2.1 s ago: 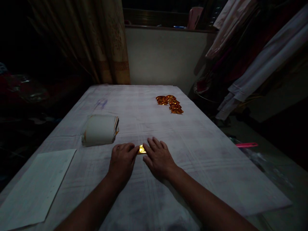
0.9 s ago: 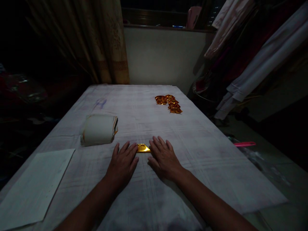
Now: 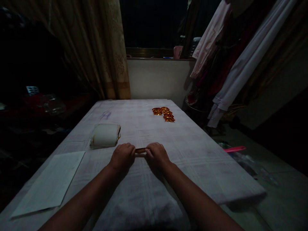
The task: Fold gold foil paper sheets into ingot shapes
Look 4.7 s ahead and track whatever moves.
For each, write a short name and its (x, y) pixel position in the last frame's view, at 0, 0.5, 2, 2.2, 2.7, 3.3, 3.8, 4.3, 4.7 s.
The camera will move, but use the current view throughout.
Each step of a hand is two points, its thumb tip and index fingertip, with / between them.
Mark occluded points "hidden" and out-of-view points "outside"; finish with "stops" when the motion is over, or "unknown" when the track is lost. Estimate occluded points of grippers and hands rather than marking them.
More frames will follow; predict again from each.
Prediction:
left hand: (134, 150)/(133, 154) (140, 163)/(142, 158) (137, 165)/(142, 156) (137, 165)/(142, 156) (137, 164)/(143, 156) (136, 161)/(139, 152) (141, 165)/(143, 154) (140, 153)/(137, 150) (140, 154)/(143, 151)
right hand: (147, 150)/(146, 152) (148, 150)/(148, 147) (146, 162)/(144, 151) (149, 160)/(149, 149) (146, 163)/(145, 151) (148, 163)/(147, 152) (148, 164)/(146, 153) (153, 154)/(150, 146) (153, 154)/(149, 150)

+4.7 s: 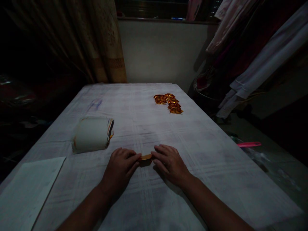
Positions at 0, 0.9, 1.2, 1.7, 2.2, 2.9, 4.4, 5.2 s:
folded gold foil ingot: (146, 157) (143, 161) (144, 161) (137, 151) (137, 148) (136, 148) (139, 151) (138, 151)
left hand: (139, 162)/(142, 157) (138, 162)/(137, 160) (137, 162)/(135, 162) (131, 154)/(132, 152) (131, 154)/(131, 149) (129, 153)/(130, 149) (133, 153)/(136, 157) (131, 152)/(133, 156)
right hand: (155, 160)/(150, 154) (154, 161)/(151, 160) (153, 161)/(152, 158) (151, 153)/(148, 154) (147, 151)/(144, 151) (148, 152)/(142, 148) (147, 152)/(143, 158) (149, 151)/(147, 154)

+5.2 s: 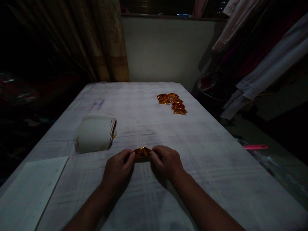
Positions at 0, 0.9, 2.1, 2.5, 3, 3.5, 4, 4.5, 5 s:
folded gold foil ingot: (142, 153) (153, 121) (165, 105) stops
gold foil sheet with white back: hidden hidden hidden hidden hidden (95, 134) (96, 134) (128, 129) (142, 160)
left hand: (134, 153)/(136, 157) (122, 145)/(126, 150) (124, 146)/(126, 152) (124, 146)/(127, 152) (77, 142)/(89, 146) (65, 140)/(76, 139) (66, 140)/(75, 138) (78, 140)/(81, 137) (124, 157)/(130, 146)
right hand: (153, 153)/(151, 156) (163, 123)/(163, 127) (173, 104)/(172, 106) (166, 107)/(167, 108) (118, 141)/(118, 128) (102, 149)/(101, 135) (104, 146)/(103, 139) (143, 134)/(139, 130) (157, 164)/(154, 157)

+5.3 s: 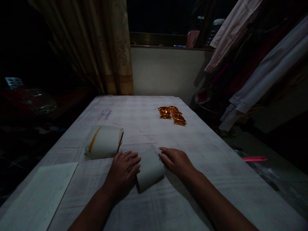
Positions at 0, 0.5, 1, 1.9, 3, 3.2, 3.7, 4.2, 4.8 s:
gold foil sheet with white back: (150, 169) (150, 164) (146, 161) (148, 163) (148, 164) (149, 164) (153, 165) stops
left hand: (137, 164)/(141, 160) (140, 165)/(140, 156) (145, 167)/(150, 164) (150, 182)/(154, 172) (138, 162)/(139, 158) (139, 163)/(141, 159) (146, 158)/(144, 148) (147, 157)/(145, 161) (147, 157)/(145, 161)
right hand: (160, 155)/(157, 150) (160, 161)/(156, 153) (169, 167)/(159, 165) (162, 163)/(159, 165) (153, 155)/(153, 153) (155, 157)/(154, 154) (160, 161)/(158, 154) (162, 158)/(160, 156) (162, 156)/(162, 155)

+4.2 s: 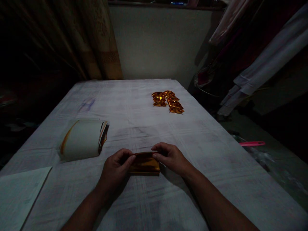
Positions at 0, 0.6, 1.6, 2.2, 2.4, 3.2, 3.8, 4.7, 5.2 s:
left hand: (134, 156)/(133, 160) (134, 156)/(132, 160) (131, 156)/(131, 157) (132, 158)/(134, 155) (134, 161)/(135, 156) (135, 163)/(135, 157) (136, 167)/(134, 157) stops
right hand: (153, 155)/(151, 152) (153, 154)/(153, 151) (153, 150)/(151, 151) (153, 150)/(152, 150) (154, 149)/(153, 149) (142, 167)/(144, 166) (143, 167)/(146, 164) (162, 167)/(161, 167) (143, 188)/(142, 160)

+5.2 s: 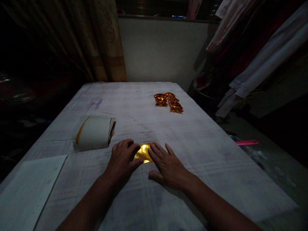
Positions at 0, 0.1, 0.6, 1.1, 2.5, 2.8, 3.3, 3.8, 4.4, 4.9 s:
left hand: (140, 158)/(139, 150) (140, 158)/(139, 150) (144, 173)/(150, 166) (128, 173)/(135, 166) (157, 178)/(155, 160) (151, 179)/(152, 161) (140, 177)/(143, 162) (139, 176)/(142, 162) (157, 162)/(157, 149) (140, 159)/(142, 147)

